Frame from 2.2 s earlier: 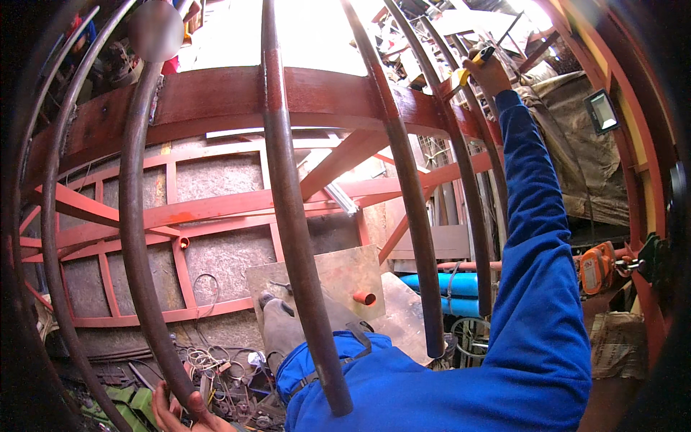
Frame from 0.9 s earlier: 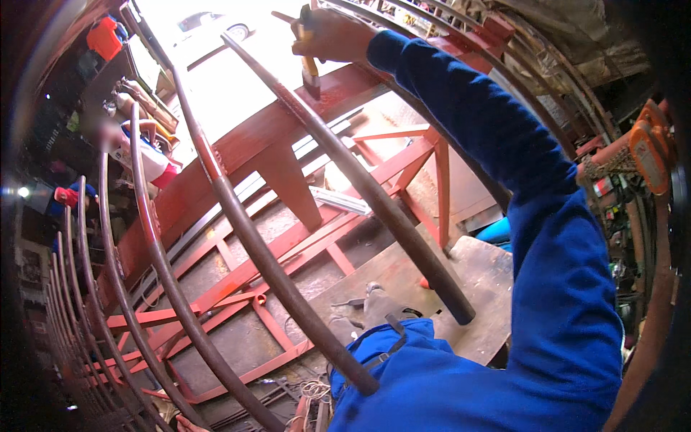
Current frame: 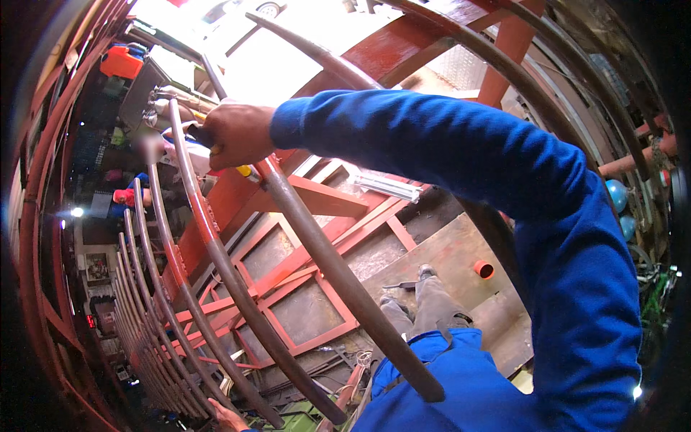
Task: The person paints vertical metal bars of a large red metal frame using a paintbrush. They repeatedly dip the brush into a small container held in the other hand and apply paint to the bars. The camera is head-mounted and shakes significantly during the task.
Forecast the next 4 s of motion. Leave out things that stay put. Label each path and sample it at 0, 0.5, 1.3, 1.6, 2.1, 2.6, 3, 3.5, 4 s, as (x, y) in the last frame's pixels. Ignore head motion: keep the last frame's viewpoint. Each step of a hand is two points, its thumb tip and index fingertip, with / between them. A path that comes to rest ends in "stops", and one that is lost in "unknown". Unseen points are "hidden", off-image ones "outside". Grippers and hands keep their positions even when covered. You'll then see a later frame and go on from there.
paintbrush with yellow and black handle: (235, 162) (267, 125) (237, 133) (268, 103) (202, 105) (245, 106) (288, 88) (277, 115) (265, 81)
left hand: (218, 405)/(210, 402) (210, 399)/(221, 401) (213, 400)/(222, 403) (216, 399)/(221, 402) (212, 398)/(215, 394) (216, 397)/(231, 401) (216, 399)/(224, 399) (215, 397)/(217, 396) (215, 397)/(217, 395)
right hand: (213, 165)/(220, 152) (251, 124)/(256, 113) (224, 132)/(235, 127) (247, 96)/(260, 90) (195, 114)/(206, 107) (223, 108)/(230, 100) (273, 79)/(281, 68) (251, 114)/(264, 102) (257, 72)/(266, 69)

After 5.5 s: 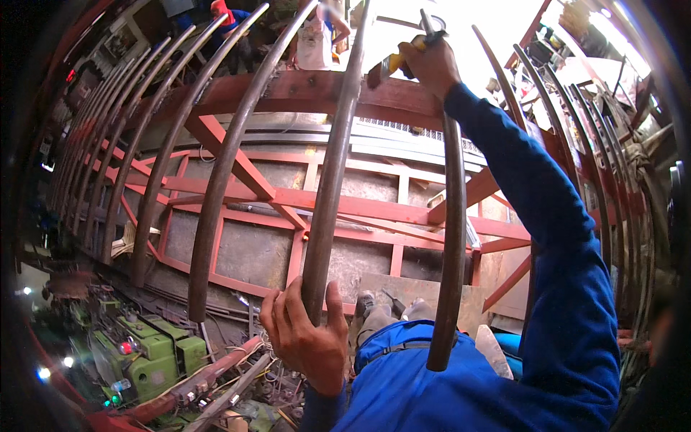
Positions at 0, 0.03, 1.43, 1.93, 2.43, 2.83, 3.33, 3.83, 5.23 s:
paintbrush with yellow and black handle: (397, 60) (400, 55) (388, 67) (414, 64) (411, 52) (389, 43) (372, 27) (412, 18) (387, 34)
left hand: (330, 287)/(298, 286) (329, 287)/(298, 286) (326, 284)/(294, 279) (324, 283)/(294, 278) (327, 278)/(294, 272) stops
right hand: (395, 56)/(404, 57) (392, 53)/(401, 57) (375, 66)/(385, 65) (403, 45)/(407, 44) (383, 16)/(385, 17) (419, 11)/(402, 18) (364, 11)/(371, 17) (391, 21)/(389, 16) (372, 33)/(384, 30)

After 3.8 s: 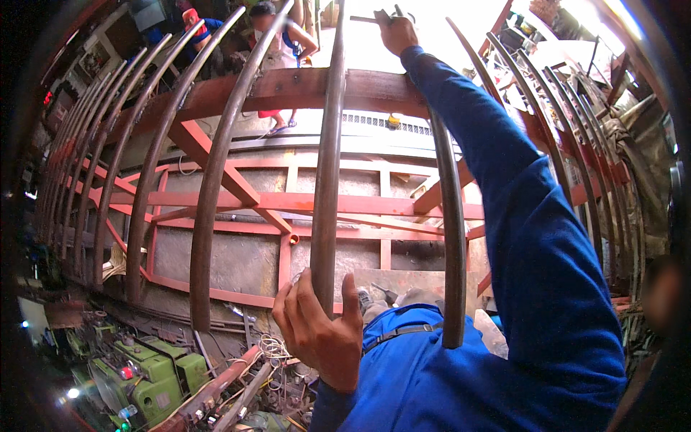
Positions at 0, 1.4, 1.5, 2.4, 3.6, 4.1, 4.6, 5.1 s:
paintbrush with yellow and black handle: (395, 17) (372, 33) (345, 45) (390, 39) (573, 129) (615, 275) (581, 327) (568, 337)
left hand: (345, 277)/(305, 276) (341, 276)/(306, 271) (338, 278)/(302, 274) (339, 271)/(302, 267) (337, 280)/(305, 277) (336, 277)/(300, 287) (319, 266)/(284, 277) (297, 263)/(264, 270)
right hand: (374, 21)/(372, 16) (358, 33)/(368, 30) (336, 35)/(344, 44) (382, 17)/(378, 34) (595, 104)/(584, 88) (625, 277)/(628, 271) (598, 330)/(581, 330) (572, 347)/(559, 344)

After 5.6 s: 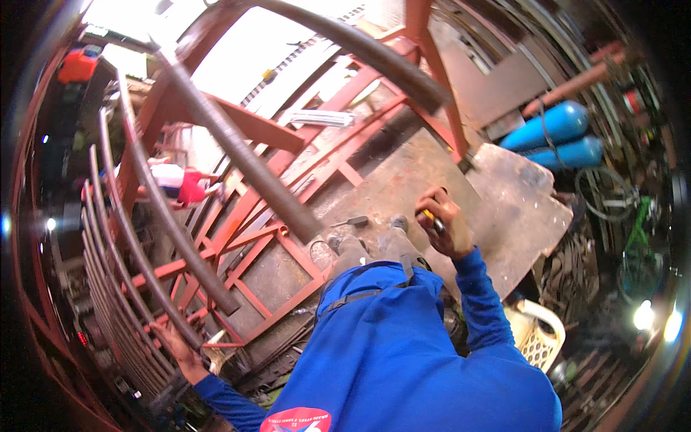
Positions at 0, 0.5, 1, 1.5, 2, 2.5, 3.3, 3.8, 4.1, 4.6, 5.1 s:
paintbrush with yellow and black handle: (431, 216) (465, 214) (442, 209) (436, 199) (434, 201) (436, 200) (436, 207) (442, 206) (444, 206) (452, 211) (449, 214)
small red paint cup: (437, 195) (437, 195) (437, 195) (437, 195) (437, 195) (437, 195) (437, 195) (437, 195) (438, 198) (434, 207) (435, 214)
left hand: (153, 325)/(183, 311) (233, 291)/(251, 293) (321, 270)/(324, 283) (323, 270)/(324, 284) (328, 275)/(327, 288) (324, 286)/(323, 297) (294, 259)/(291, 266) (426, 202)/(435, 185) (435, 203)/(441, 192) (430, 216)/(437, 198) (431, 228)/(434, 200)
right hand: (419, 217)/(424, 213) (471, 209)/(464, 210) (441, 211)/(444, 214) (435, 199)/(438, 202) (436, 201)/(434, 204) (440, 201)/(437, 203) (437, 211)/(437, 213) (442, 213)/(444, 213) (443, 213)/(446, 212) (458, 216)/(457, 215) (466, 217)/(457, 213)

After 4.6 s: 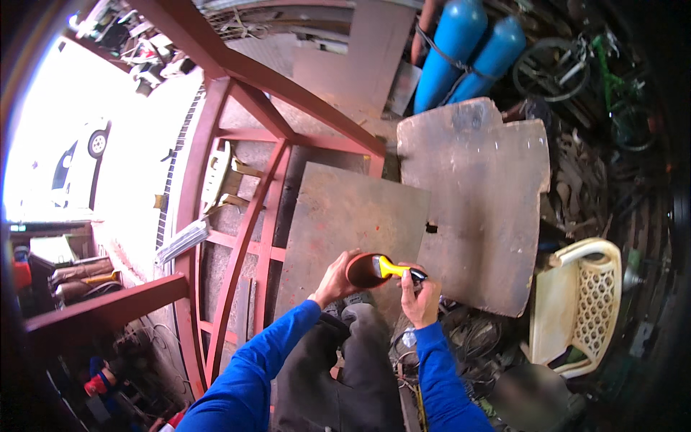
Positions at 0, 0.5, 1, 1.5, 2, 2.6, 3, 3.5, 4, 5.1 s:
paintbrush with yellow and black handle: (392, 269) (360, 344) outside outside hidden outside outside hidden hidden hidden
small red paint cup: (366, 271) (344, 335) (257, 402) outside outside outside outside outside outside outside
left hand: (370, 285)/(363, 253) (360, 349)/(332, 305) (306, 403)/(234, 362) outside/(177, 430) outside outside outside outside outside outside
right hand: (405, 272)/(404, 267) (397, 338)/(378, 326) outside/(269, 428) unknown

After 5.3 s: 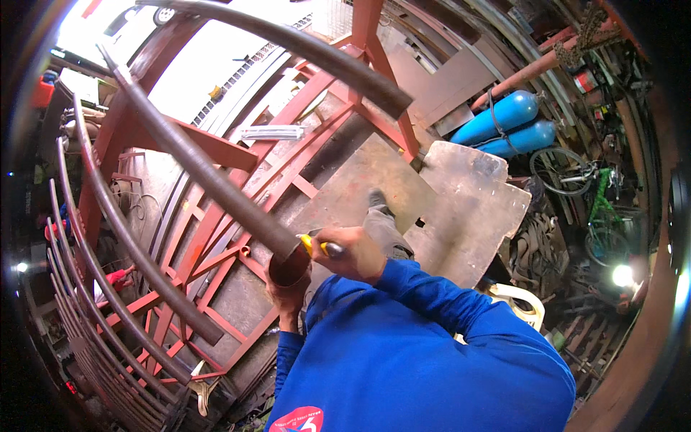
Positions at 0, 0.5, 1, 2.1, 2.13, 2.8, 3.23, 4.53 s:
paintbrush with yellow and black handle: (310, 245) (363, 191) (377, 171) (401, 95) (389, 94) (385, 80) (394, 71) (399, 59)
small red paint cup: (288, 269) (317, 223) (326, 211) (359, 159) (358, 161) (359, 144) (368, 129) (369, 113)
left hand: (311, 267)/(278, 254) (345, 218)/(318, 200) (352, 210)/(314, 196) (381, 157)/(344, 147) (380, 159)/(343, 150) (379, 145)/(349, 134) (387, 132)/(355, 116) (382, 114)/(352, 100)
right hand: (318, 252)/(319, 247) (354, 190)/(360, 188) (365, 169)/(370, 167) (394, 96)/(393, 92) (394, 95)/(393, 92) (393, 80)/(393, 79) (395, 70)/(396, 69) (406, 54)/(405, 54)

